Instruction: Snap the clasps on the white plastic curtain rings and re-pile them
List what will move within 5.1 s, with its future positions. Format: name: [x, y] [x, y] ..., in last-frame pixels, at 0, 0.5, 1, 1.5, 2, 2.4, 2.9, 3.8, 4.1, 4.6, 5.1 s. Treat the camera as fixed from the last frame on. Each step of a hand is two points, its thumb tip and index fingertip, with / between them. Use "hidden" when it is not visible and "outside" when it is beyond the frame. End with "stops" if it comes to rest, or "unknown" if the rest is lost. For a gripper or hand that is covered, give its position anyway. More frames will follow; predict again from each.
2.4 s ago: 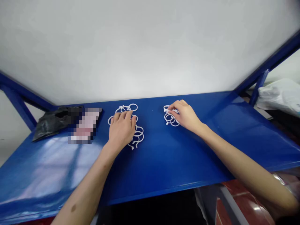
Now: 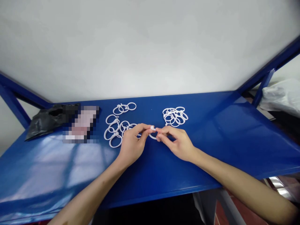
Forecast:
white plastic curtain ring: [154, 133] [166, 118] hidden hidden hidden hidden hidden hidden hidden hidden hidden
white plastic curtain ring: hidden hidden hidden hidden [134, 129] [137, 121] [149, 131] [154, 135] [154, 132] [153, 129] [155, 131]
left hand: [151, 128]/[153, 129] [141, 125]/[147, 122] [134, 126]/[138, 125] [130, 124]/[135, 122] [136, 130]/[135, 132] [137, 123]/[139, 119] [151, 130]/[152, 127] [151, 135]/[157, 130] [150, 132]/[154, 127] [145, 133]/[146, 132] [150, 134]/[152, 131]
right hand: [160, 136]/[156, 134] [168, 123]/[165, 121] [182, 123]/[182, 124] [178, 128]/[174, 127] [174, 128]/[169, 125] [167, 132]/[163, 129] [161, 138]/[157, 130] [161, 136]/[159, 135] [161, 135]/[160, 135] [162, 131]/[161, 132] [161, 136]/[160, 135]

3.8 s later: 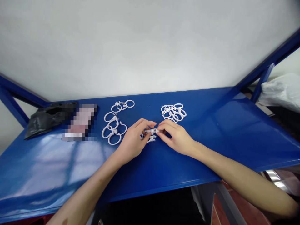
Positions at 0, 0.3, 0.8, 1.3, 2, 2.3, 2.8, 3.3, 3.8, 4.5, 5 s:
white plastic curtain ring: [152, 131] [152, 129] [151, 126] [153, 128] [157, 133] [156, 133] [157, 137] [177, 115] hidden hidden hidden
white plastic curtain ring: hidden hidden hidden hidden hidden hidden hidden [150, 125] [143, 124] [154, 130] [154, 129]
left hand: [149, 132]/[155, 127] [148, 129]/[153, 124] [144, 130]/[145, 129] [149, 131]/[151, 128] [154, 131]/[155, 130] [153, 130]/[155, 133] [154, 136]/[158, 141] [149, 132]/[149, 129] [146, 128]/[143, 130] [153, 130]/[154, 126] [151, 128]/[155, 123]
right hand: [159, 133]/[157, 132] [159, 132]/[158, 132] [160, 128]/[160, 129] [160, 132]/[158, 131] [161, 130]/[158, 130] [159, 134]/[160, 131] [161, 138]/[159, 140] [178, 114]/[176, 115] [177, 113]/[176, 112] [160, 131]/[155, 128] [160, 131]/[156, 129]

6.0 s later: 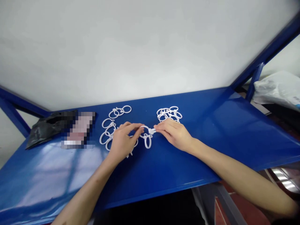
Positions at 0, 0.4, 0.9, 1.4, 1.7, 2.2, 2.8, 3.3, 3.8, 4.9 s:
white plastic curtain ring: [150, 130] [174, 111] [179, 113] hidden hidden hidden hidden hidden hidden hidden
white plastic curtain ring: hidden hidden hidden [142, 130] [145, 132] [149, 144] [151, 134] [151, 137] [152, 136] [179, 114]
left hand: [142, 127]/[144, 126] [135, 124]/[136, 124] [137, 125]/[137, 125] [139, 126]/[138, 126] [143, 128]/[143, 132] [151, 137]/[151, 144] [148, 133]/[153, 131] [149, 136]/[155, 130] [150, 134]/[153, 126] [137, 131]/[137, 129]
right hand: [158, 131]/[155, 130] [173, 108]/[169, 107] [180, 110]/[178, 110] [173, 110]/[172, 110] [159, 129]/[153, 123] [155, 141]/[150, 140] [156, 135]/[154, 133] [158, 137]/[155, 140] [157, 133]/[155, 133] [182, 114]/[181, 113]

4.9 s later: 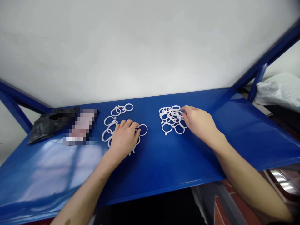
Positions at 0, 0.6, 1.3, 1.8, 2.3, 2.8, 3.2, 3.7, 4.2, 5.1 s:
white plastic curtain ring: [142, 129] [152, 136] [154, 135] [157, 135] [175, 122] hidden hidden hidden hidden hidden
white plastic curtain ring: hidden hidden hidden hidden [133, 141] [140, 138] [144, 134] [155, 130] [154, 138] [164, 121]
white plastic curtain ring: hidden hidden hidden hidden hidden [134, 145] [134, 145] hidden hidden [143, 143]
left hand: [139, 129]/[138, 127] [149, 131]/[150, 130] [150, 132]/[153, 136] [152, 135]/[154, 138] [131, 137]/[139, 132] [138, 132]/[137, 135] [140, 129]/[139, 131] [151, 134]/[156, 127] [150, 136]/[157, 137] [142, 136]/[142, 139]
right hand: [183, 114]/[183, 112] [154, 138]/[154, 129] [158, 136]/[155, 135] [161, 132]/[156, 132] [174, 120]/[173, 121] [171, 119]/[170, 118] [157, 137]/[151, 130] [158, 133]/[157, 128] [157, 142]/[157, 143] [167, 121]/[166, 121]

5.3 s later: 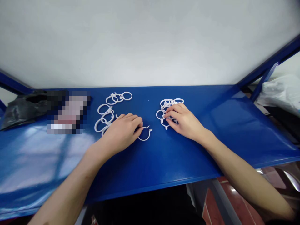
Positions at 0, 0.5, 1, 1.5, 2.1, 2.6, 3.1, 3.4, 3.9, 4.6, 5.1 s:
white plastic curtain ring: [144, 133] [152, 129] [155, 127] [155, 130] [164, 108] [157, 107] stops
white plastic curtain ring: [127, 96] [127, 96] [127, 96] [127, 96] [127, 96] [136, 100] [154, 134] [154, 126] [150, 131] [151, 134] [173, 107]
left hand: [141, 126]/[140, 129] [145, 124]/[143, 126] [153, 125]/[154, 130] [151, 129]/[151, 137] [132, 111]/[130, 102] [137, 105]/[137, 106] [152, 130]/[153, 135] [151, 128]/[150, 128] [145, 129]/[145, 137] [146, 130]/[146, 140] [138, 118]/[138, 114]
right hand: [168, 118]/[164, 119] [161, 127]/[154, 118] [160, 126]/[157, 124] [161, 132]/[154, 131] [164, 109]/[162, 109] [164, 111]/[162, 111] [153, 134]/[155, 131] [156, 127]/[153, 120] [155, 135]/[149, 134] [158, 135]/[148, 133] [172, 109]/[167, 107]

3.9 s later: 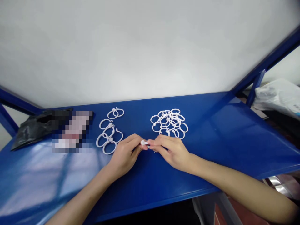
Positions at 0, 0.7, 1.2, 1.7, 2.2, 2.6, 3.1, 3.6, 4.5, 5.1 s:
white plastic curtain ring: [147, 144] [149, 147] [168, 120] hidden hidden hidden hidden hidden hidden hidden
white plastic curtain ring: hidden hidden hidden hidden [111, 130] [110, 120] [145, 140] [150, 139] [166, 122] [165, 124]
white plastic curtain ring: [117, 136] [117, 136] [117, 136] [117, 136] [117, 136] [117, 136] [117, 136] [117, 136] [123, 133] [126, 132]
white plastic curtain ring: [110, 148] [110, 148] [110, 148] [110, 148] [110, 148] [110, 148] [110, 148] [110, 148] [116, 144] [120, 142]
left hand: [144, 142]/[144, 149] [144, 143]/[145, 153] [137, 131]/[137, 127] [112, 124]/[114, 120] [113, 131]/[116, 127] [110, 124]/[111, 115] [140, 135]/[144, 135] [146, 139]/[149, 140] [121, 130]/[127, 124] [122, 127]/[123, 128]
right hand: [153, 147]/[147, 147] [156, 147]/[146, 146] [168, 121]/[164, 119] [165, 124]/[164, 123] [159, 134]/[157, 131] [156, 139]/[154, 136] [152, 146]/[150, 137] [155, 139]/[153, 137] [165, 121]/[163, 121] [164, 122]/[161, 120]

